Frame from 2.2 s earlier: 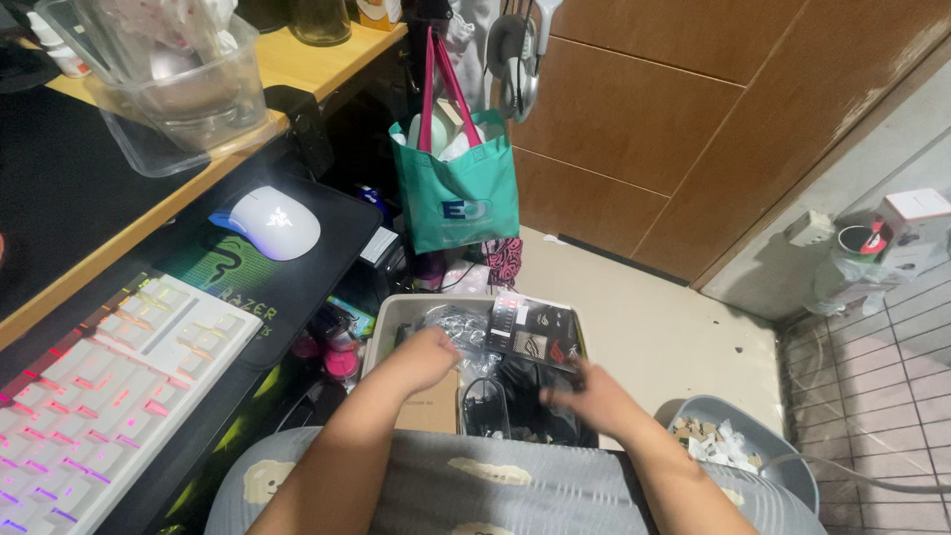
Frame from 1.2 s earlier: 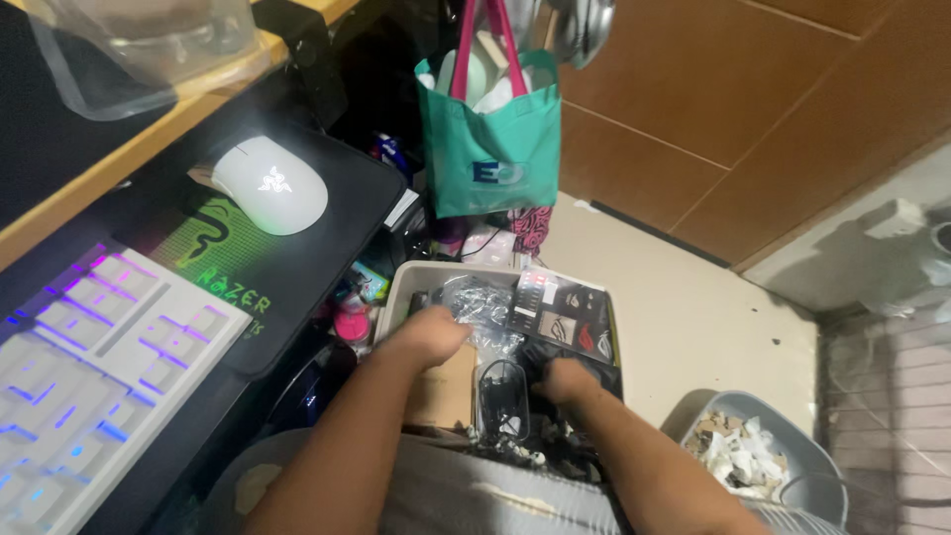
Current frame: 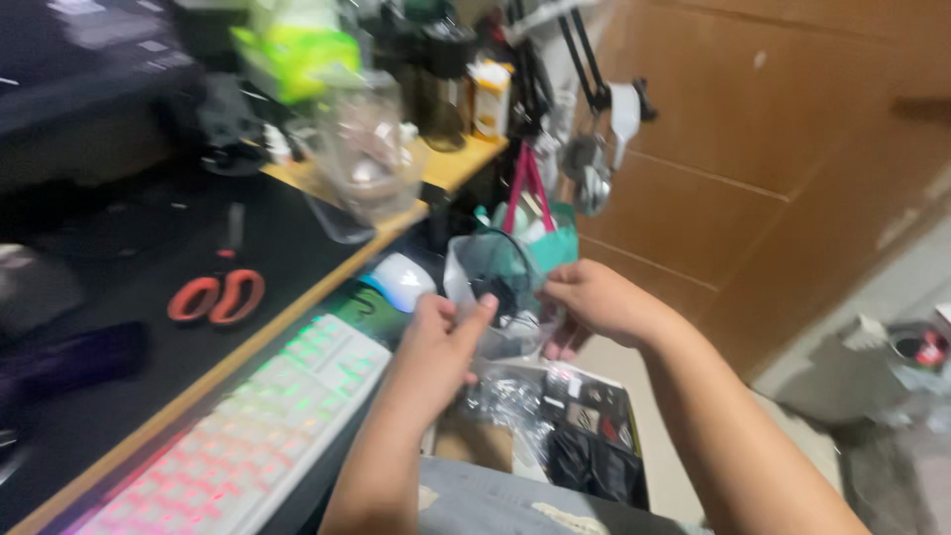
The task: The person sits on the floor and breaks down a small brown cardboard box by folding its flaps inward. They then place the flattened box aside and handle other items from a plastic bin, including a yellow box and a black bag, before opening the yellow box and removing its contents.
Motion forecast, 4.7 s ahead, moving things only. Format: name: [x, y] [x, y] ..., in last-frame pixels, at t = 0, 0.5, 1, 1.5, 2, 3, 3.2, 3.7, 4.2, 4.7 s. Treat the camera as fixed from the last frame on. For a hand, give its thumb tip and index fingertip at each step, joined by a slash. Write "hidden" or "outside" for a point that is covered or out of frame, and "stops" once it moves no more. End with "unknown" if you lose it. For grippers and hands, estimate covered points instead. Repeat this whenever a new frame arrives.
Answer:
clear plastic tub with black cable: [495, 290] [303, 240] [274, 241] stops
small brown cardboard box: [475, 443] [475, 443] [475, 443] [475, 443] [475, 443] [508, 438] [504, 432] [543, 402] [601, 364] [625, 363]
left hand: [489, 302]/[460, 315] [315, 300]/[259, 298] [412, 304]/[388, 286] [545, 380]/[523, 381] [545, 384]/[526, 394] [541, 368]/[524, 378] [541, 367]/[525, 377] [533, 359]/[510, 359] [564, 343]/[572, 362] [554, 372]/[568, 357]
right hand: [543, 289]/[536, 309] [337, 233]/[338, 246] [416, 253]/[414, 263] [616, 433]/[628, 446] [603, 462]/[607, 414] [513, 469]/[514, 477] [496, 453]/[505, 461] [549, 409]/[552, 418] [621, 422]/[632, 391] [672, 380]/[641, 370]

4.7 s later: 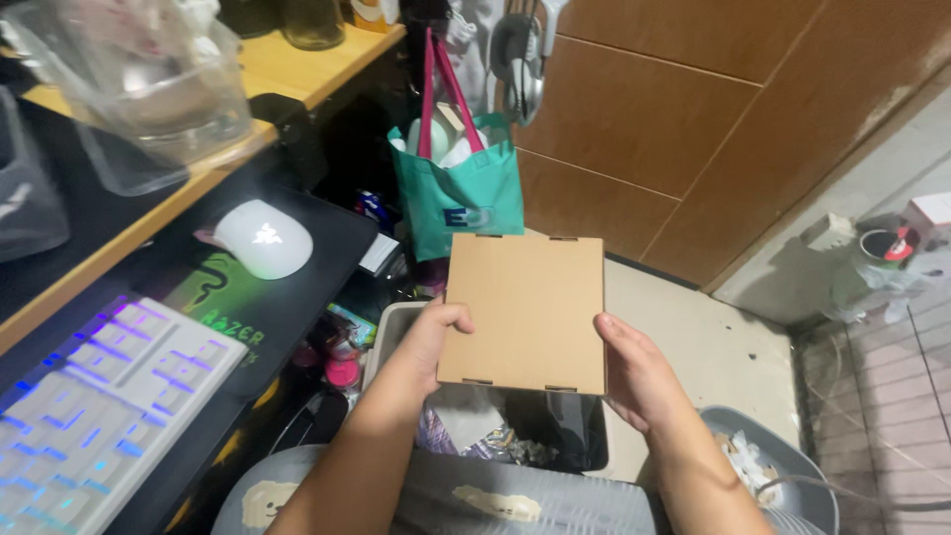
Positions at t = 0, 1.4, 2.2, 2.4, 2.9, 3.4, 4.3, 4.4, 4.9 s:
small brown cardboard box: [525, 312] [512, 310] [548, 310] [542, 312] [570, 320] [563, 328] [583, 319] [595, 315] [456, 310]
black parts in clear plastic bag: hidden [490, 326] [504, 321] [509, 321] [513, 334] [518, 340] [535, 330] [549, 322] [530, 293]
left hand: [466, 318]/[486, 296] [454, 300]/[475, 306] [471, 309]/[477, 294] [478, 313]/[483, 296] [490, 315]/[496, 300] [487, 300]/[500, 305] [472, 281]/[496, 293] [467, 279]/[489, 289] [461, 281]/[466, 280]
right hand: [603, 317]/[570, 306] [624, 305]/[608, 315] [568, 323]/[581, 302] [509, 344]/[534, 312] [513, 354]/[563, 324] [518, 352]/[552, 323] [550, 348]/[542, 316] [563, 340]/[554, 309] [543, 311]/[534, 283]

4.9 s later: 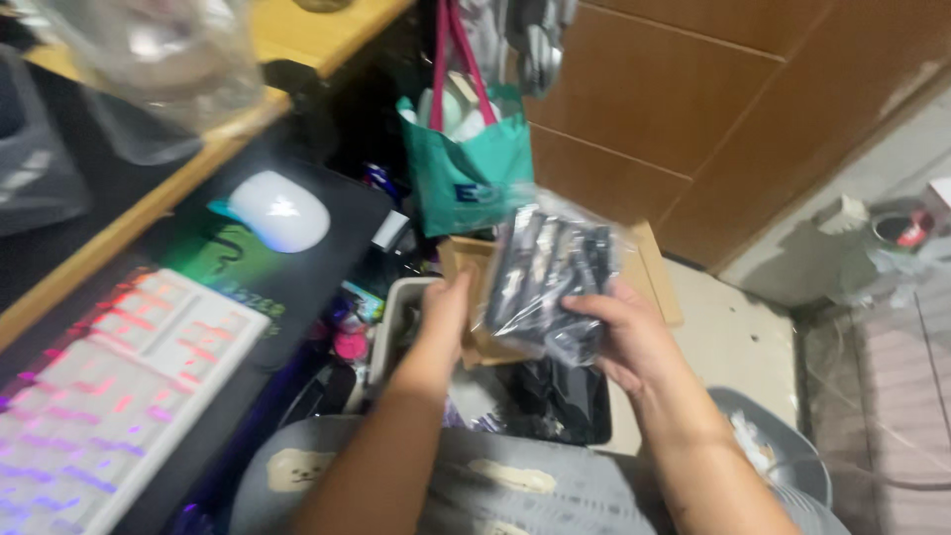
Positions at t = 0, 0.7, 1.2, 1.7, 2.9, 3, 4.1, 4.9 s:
small brown cardboard box: [483, 297] [533, 332] [537, 326] [596, 337] outside outside outside outside
black parts in clear plastic bag: [548, 279] outside outside stops
left hand: [482, 267]/[486, 266] [445, 324]/[453, 325] [456, 296]/[452, 301] [472, 306]/[488, 307] outside outside outside outside
right hand: [569, 299]/[560, 271] outside outside [669, 386]/[673, 378] outside outside outside [669, 478]/[670, 487]

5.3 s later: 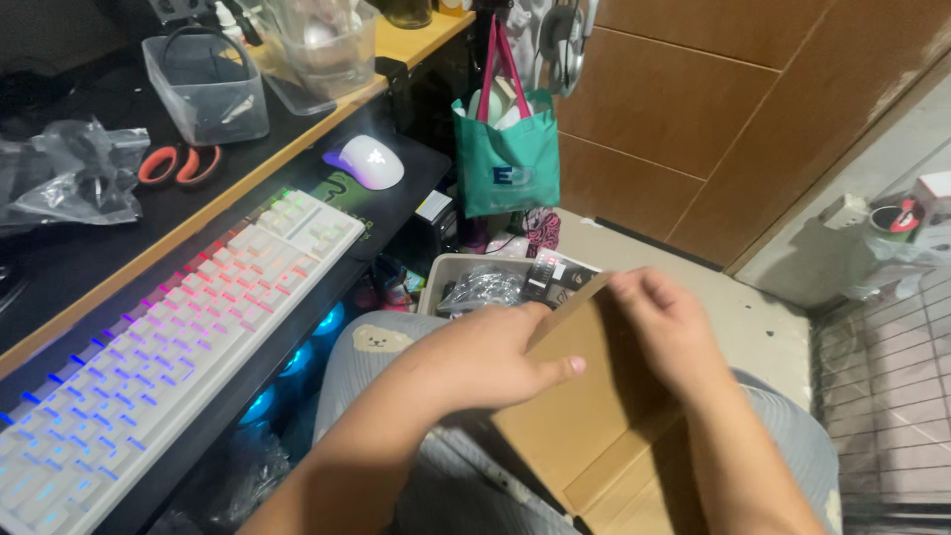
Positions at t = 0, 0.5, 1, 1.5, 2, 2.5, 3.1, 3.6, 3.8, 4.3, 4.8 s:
small brown cardboard box: [602, 416] [564, 427] [569, 426] [552, 429] [544, 432] [542, 436] [559, 401] [594, 290] [554, 317] [531, 326] [545, 338]
left hand: [569, 363]/[545, 339] [553, 324]/[547, 320] [560, 324]/[556, 296] [535, 322]/[544, 308] [520, 317]/[531, 302] [518, 323]/[527, 312] [514, 301]/[525, 273] [517, 319]/[509, 227] [501, 270]/[516, 261] [459, 264]/[477, 252] [463, 268]/[470, 232]
right hand: [620, 281]/[608, 291] [582, 305]/[589, 314] [583, 309]/[587, 314] [560, 331]/[564, 328] [550, 338]/[550, 330] [543, 346]/[547, 339] [594, 330]/[582, 309] [644, 288]/[664, 272] [617, 316]/[633, 289] [641, 372]/[611, 323] [634, 404]/[607, 343]

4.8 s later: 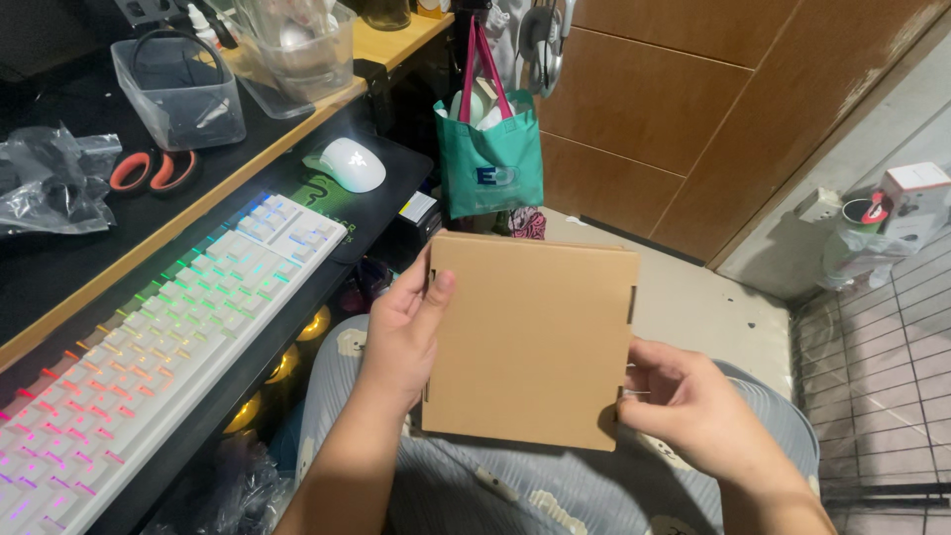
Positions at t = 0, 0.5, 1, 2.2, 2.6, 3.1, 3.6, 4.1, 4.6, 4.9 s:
small brown cardboard box: [529, 342] [578, 315] [583, 322] [583, 322] [578, 303] [564, 294] [541, 253] [505, 321] [588, 290] [571, 297]
left hand: [444, 275]/[451, 238] [474, 352]/[486, 327] [482, 370]/[502, 333] [545, 364]/[560, 333] [504, 303]/[499, 301] [475, 309]/[468, 277] [508, 348]/[460, 264] [411, 310]/[420, 301] [532, 296]/[518, 309] [503, 292]/[490, 336]
right hand: [620, 405]/[592, 344] [659, 379]/[633, 332] [675, 383]/[645, 334] [652, 298]/[593, 295] [656, 296]/[608, 288] [639, 318]/[622, 300] [534, 404]/[521, 372] [573, 372]/[606, 342] [693, 345]/[709, 352] [665, 337]/[676, 332]

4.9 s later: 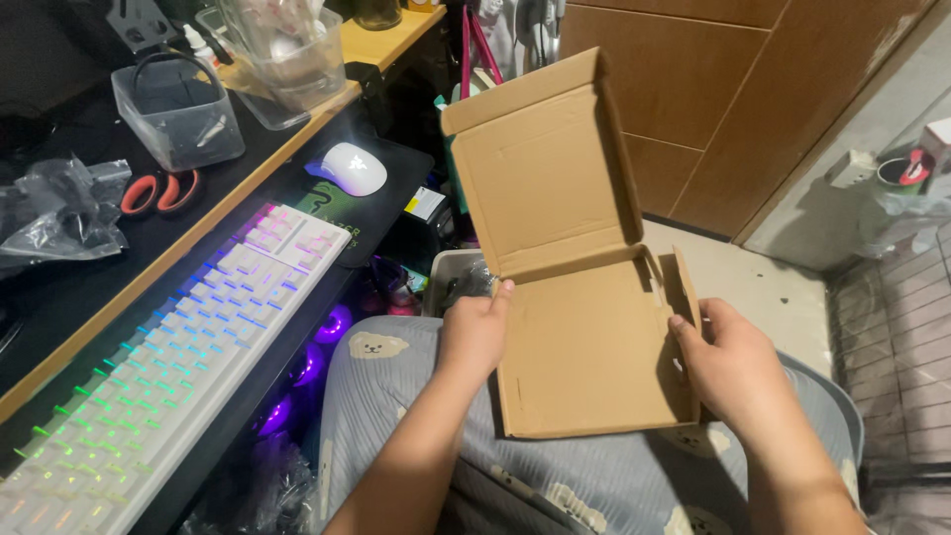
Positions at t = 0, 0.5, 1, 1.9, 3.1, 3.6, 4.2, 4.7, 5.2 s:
small brown cardboard box: [576, 285] [585, 284] [558, 284] [595, 280] [581, 344] [579, 341] [574, 345] [564, 353] [584, 351]
left hand: [508, 284]/[499, 329] [536, 332]/[517, 340] [511, 297]/[482, 304] [485, 296]/[506, 290] [512, 293]/[509, 291] [509, 303]/[511, 295] [493, 275]/[503, 277] [506, 157]/[518, 175] [512, 297]/[473, 281]
right hand: [676, 320]/[688, 315] [681, 310]/[693, 311] [651, 308]/[664, 305] [689, 303]/[674, 311] [645, 293]/[631, 308] [639, 306]/[630, 309] [676, 297]/[651, 298] [660, 311]/[640, 323] [638, 387]/[635, 343]

